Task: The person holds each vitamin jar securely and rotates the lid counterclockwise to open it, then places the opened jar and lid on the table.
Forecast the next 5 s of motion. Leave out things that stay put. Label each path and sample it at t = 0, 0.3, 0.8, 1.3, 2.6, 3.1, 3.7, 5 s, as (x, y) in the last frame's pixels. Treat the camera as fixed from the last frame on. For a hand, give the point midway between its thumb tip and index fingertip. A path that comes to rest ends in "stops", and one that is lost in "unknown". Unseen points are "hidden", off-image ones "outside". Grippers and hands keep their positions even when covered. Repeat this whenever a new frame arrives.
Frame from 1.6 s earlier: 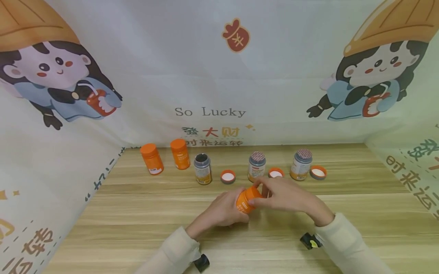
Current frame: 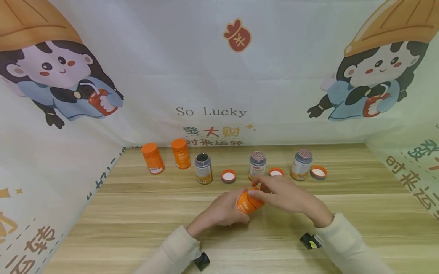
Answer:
orange vitamin jar: (246, 204) (246, 204) (246, 203) (246, 202) (245, 201) (259, 195) (312, 184) (319, 181)
orange jar lid: (254, 196) (255, 195) (255, 195) (255, 194) (259, 192) (298, 175) (344, 182) (332, 189)
left hand: (242, 204) (242, 205) (242, 204) (242, 205) (243, 204) (259, 194) (296, 184) (286, 184)
right hand: (243, 188) (244, 190) (244, 189) (244, 189) (249, 190) (282, 175) (323, 180) (314, 185)

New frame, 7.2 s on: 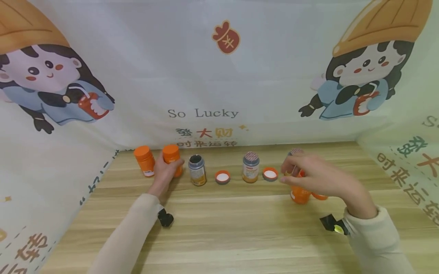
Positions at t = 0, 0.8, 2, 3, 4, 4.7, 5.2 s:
orange vitamin jar: (174, 164) (195, 194) (237, 206) (234, 205) (236, 201) stops
orange jar lid: (171, 151) (200, 178) (245, 191) stops
left hand: (175, 155) (202, 182) (241, 202) (237, 201) stops
right hand: (271, 177) (250, 183) (240, 191) (238, 190) stops

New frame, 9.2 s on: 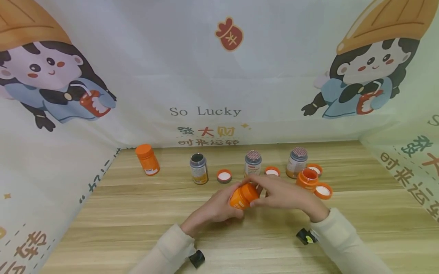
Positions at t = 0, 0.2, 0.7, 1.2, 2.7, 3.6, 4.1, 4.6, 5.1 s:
orange vitamin jar: (239, 201) (239, 201) (240, 200) (241, 197) (258, 185) (259, 179) stops
orange jar lid: (250, 193) (250, 192) (251, 192) (261, 180) (279, 171) (273, 192) (274, 192) (281, 190) (281, 190)
left hand: (240, 197) (239, 199) (240, 195) (240, 196) (252, 183) (188, 168) (148, 160) (144, 154) (154, 154)
right hand: (237, 189) (237, 183) (240, 190) (249, 180) (266, 173) (262, 186) (261, 183) (264, 186) (263, 196)

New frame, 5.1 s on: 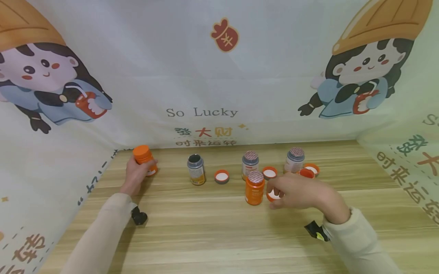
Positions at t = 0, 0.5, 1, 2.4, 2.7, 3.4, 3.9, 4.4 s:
orange vitamin jar: (146, 162) (156, 177) (190, 192) (231, 215) (230, 216) (230, 213) stops
orange jar lid: (141, 151) (154, 162) (192, 177) (239, 199) (239, 199) (239, 197) (240, 200) (241, 201)
left hand: (151, 156) (161, 167) (195, 184) (238, 212) (236, 214) (234, 211) stops
right hand: (261, 197) (258, 197) (252, 195) (235, 197) (234, 198) (232, 198) (233, 201) (236, 201)

